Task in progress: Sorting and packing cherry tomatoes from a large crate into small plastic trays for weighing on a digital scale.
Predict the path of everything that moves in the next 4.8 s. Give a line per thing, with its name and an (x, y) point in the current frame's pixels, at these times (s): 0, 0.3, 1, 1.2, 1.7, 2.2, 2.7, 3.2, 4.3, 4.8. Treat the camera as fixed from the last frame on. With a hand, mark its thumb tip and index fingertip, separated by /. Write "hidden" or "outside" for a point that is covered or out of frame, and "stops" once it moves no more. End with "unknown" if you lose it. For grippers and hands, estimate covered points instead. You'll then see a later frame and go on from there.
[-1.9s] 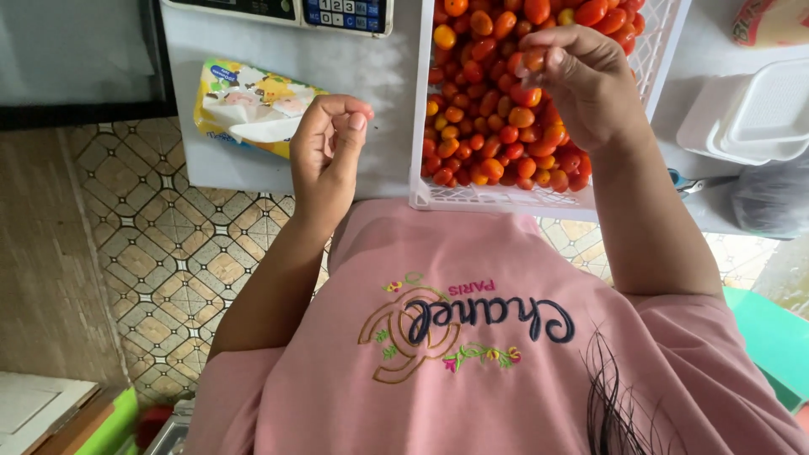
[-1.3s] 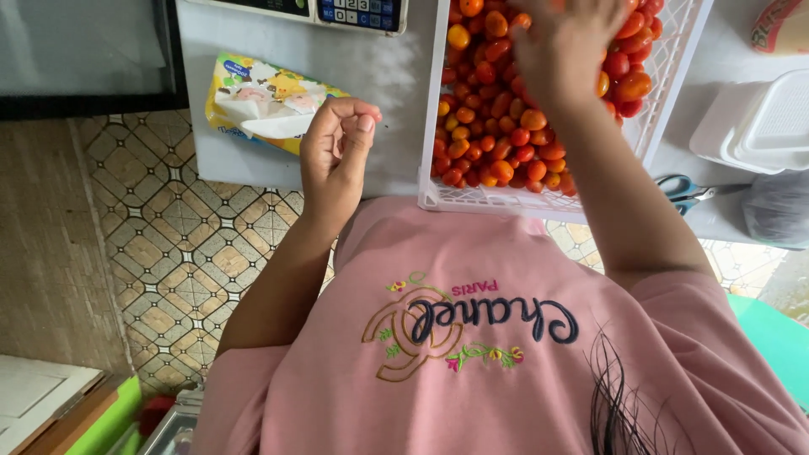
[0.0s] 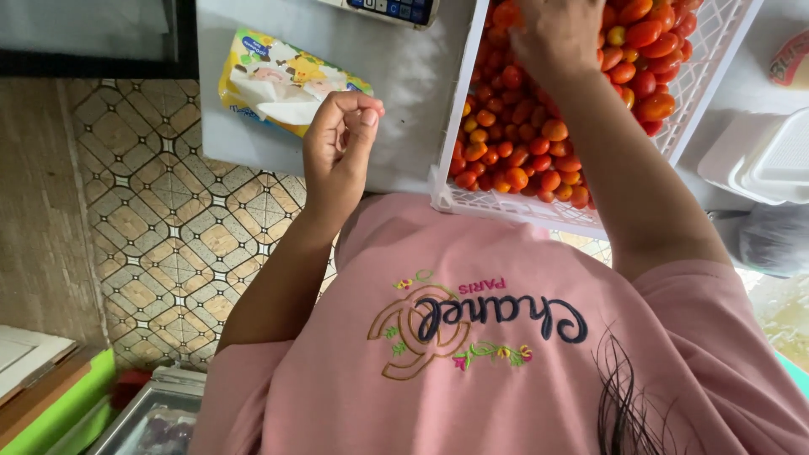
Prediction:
glossy red cherry tomato: hidden hidden (528, 85) (546, 133) (552, 147) (568, 99) hidden hidden hidden hidden
orange cherry tomato: hidden hidden hidden hidden hidden hidden hidden hidden (560, 129) (503, 88)
left hand: (372, 113)/(380, 115) (384, 109)/(391, 111) (452, 123)/(455, 117) (537, 152)/(537, 124) (553, 162)/(561, 127) (525, 138)/(531, 114) (419, 116)/(416, 105) (411, 120)/(411, 116) (571, 150)/(578, 111) (506, 108)/(510, 67)

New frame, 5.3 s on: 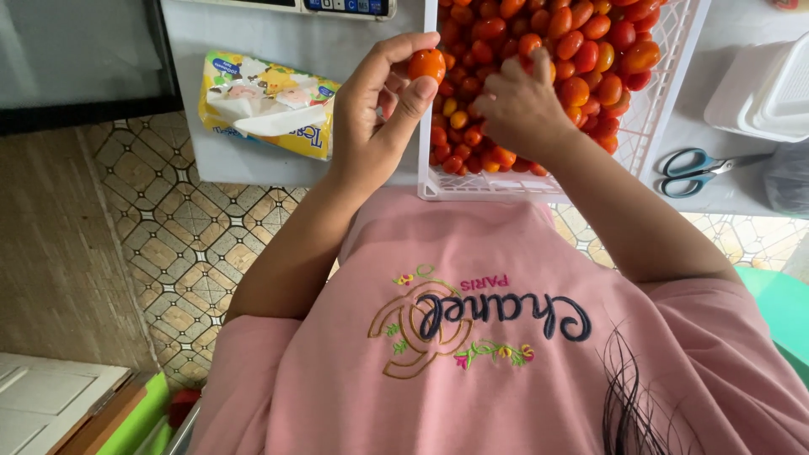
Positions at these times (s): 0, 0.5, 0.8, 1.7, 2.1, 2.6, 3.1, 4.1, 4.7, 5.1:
orange cherry tomato: (427, 66) (451, 108) hidden hidden hidden hidden hidden hidden hidden hidden
oval red cherry tomato: hidden (511, 93) (510, 122) (494, 132) (514, 148) (382, 108) (260, 72) outside hidden hidden
left hand: (431, 81)/(432, 42) (461, 122)/(461, 93) (511, 140)/(510, 109) (488, 148)/(497, 118) (521, 163)/(532, 129) (431, 179)/(420, 182) (259, 92)/(259, 60) outside outside outside
right hand: (492, 117)/(489, 111) (514, 107)/(522, 84) (517, 129)/(544, 121) (557, 143)/(558, 126) (529, 146)/(534, 138) (431, 208)/(412, 176) (272, 96)/(250, 56) outside outside outside

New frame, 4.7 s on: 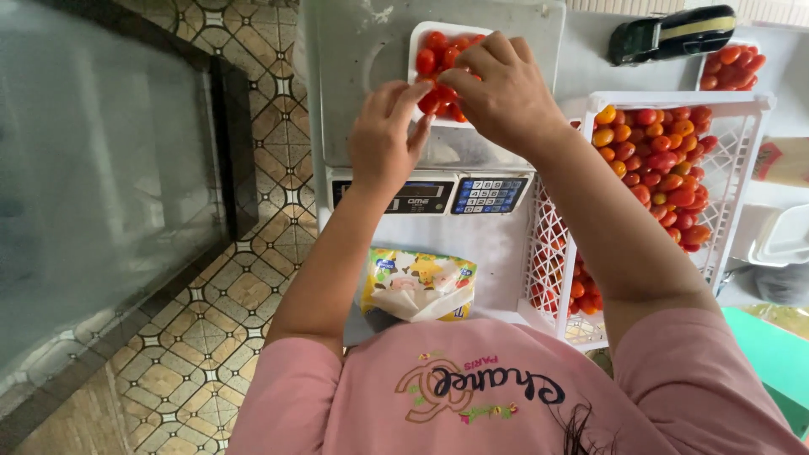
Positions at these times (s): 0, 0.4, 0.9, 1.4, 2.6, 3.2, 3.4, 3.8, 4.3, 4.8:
white foam tray filled with cherry tomatoes: (451, 70) (451, 70) (451, 70) (451, 70) (451, 70) (451, 70) (451, 70) (445, 75) (506, 109) (722, 138)
left hand: (425, 109)/(425, 85) (430, 121)/(429, 95) (432, 120)/(425, 95) (427, 118)/(421, 96) (271, 215)/(267, 207) (347, 162)/(342, 141) (398, 98)/(381, 70) (405, 75)/(405, 63) (488, 115)/(479, 101) (703, 151)/(665, 112)
right hand: (457, 81)/(448, 79) (453, 80)/(445, 83) (464, 60)/(466, 88) (506, 81)/(495, 78) (602, 184)/(597, 175) (552, 154)/(550, 135) (512, 120)/(509, 91) (491, 108)/(473, 84) (536, 126)/(530, 102) (744, 167)/(739, 139)

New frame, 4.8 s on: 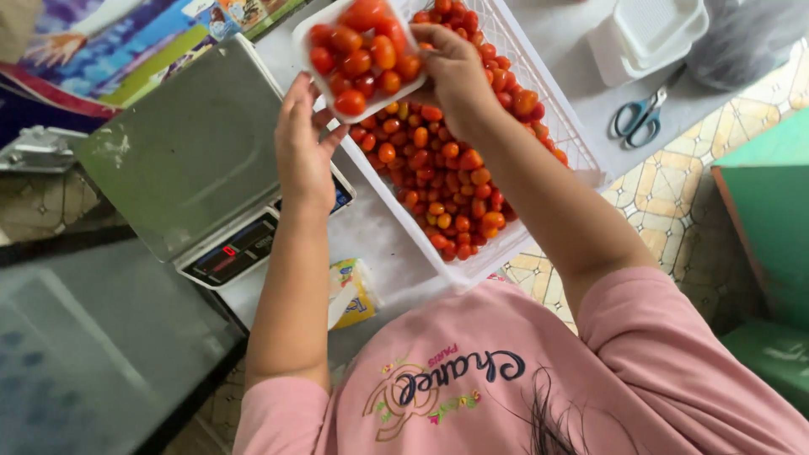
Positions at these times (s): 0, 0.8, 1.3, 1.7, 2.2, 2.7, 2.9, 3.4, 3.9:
white foam tray filled with cherry tomatoes: (360, 54) outside outside outside outside outside hidden hidden hidden
white foam tray: (660, 25) (660, 25) (660, 25) (660, 25) (660, 25) (660, 25) (660, 25) (673, 15) (500, 151)
left hand: (300, 93)/(303, 72) (333, 279)/(326, 274) (325, 301)/(321, 295) (324, 300)/(318, 298) (329, 299)/(323, 296) (341, 267)/(333, 265) (350, 255)/(340, 253) (361, 243)/(351, 241) (485, 201)/(441, 177)
right hand: (421, 53)/(400, 35) outside outside outside outside outside outside outside (538, 135)/(546, 119)

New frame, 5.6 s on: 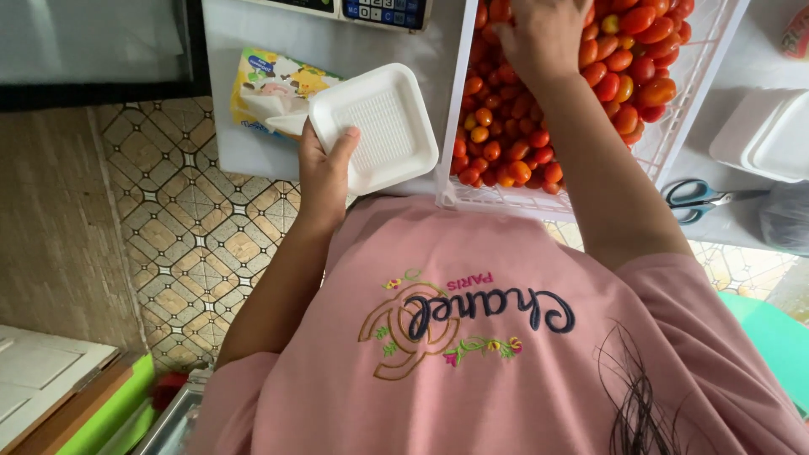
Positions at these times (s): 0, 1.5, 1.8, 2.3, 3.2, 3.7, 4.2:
white foam tray: (374, 129) (469, 109) (478, 109) (470, 113) (465, 115) (475, 108) (452, 128)
large orange-red cherry tomato: hidden (577, 115) (600, 116) (603, 120) (629, 101) (496, 123) (468, 133)
left hand: (353, 129)/(340, 106) (436, 109)/(442, 79) (457, 107)/(463, 78) (450, 111)/(457, 81) (442, 116)/(448, 90) (452, 115)/(464, 86) (444, 111)/(469, 112)
right hand: (503, 17)/(527, 7) (563, 155)/(627, 96) (572, 146)/(617, 97) (574, 150)/(617, 86) (664, 91)/(589, 105) (498, 140)/(494, 130) (475, 122)/(477, 133)

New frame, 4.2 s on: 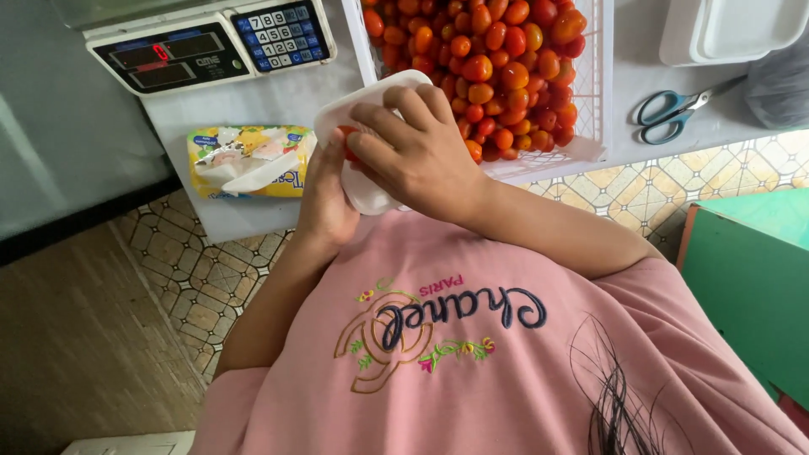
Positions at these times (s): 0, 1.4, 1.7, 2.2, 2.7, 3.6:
white foam tray: (373, 139) (284, 122) (309, 122) (332, 123) (302, 127) (424, 148)
large orange-red cherry tomato: (353, 145) (247, 122) (277, 118) (298, 114) (267, 124) (393, 144)
deep red cherry tomato: hidden (477, 75) (481, 58) outside hidden hidden
left hand: (332, 132)/(365, 123) (229, 125)/(251, 97) (261, 121)/(281, 97) (284, 113)/(297, 91) (255, 127)/(271, 102) (389, 146)/(386, 120)
right hand: (352, 134)/(362, 142) (483, 80)/(490, 66) (493, 56)/(481, 37) outside unknown

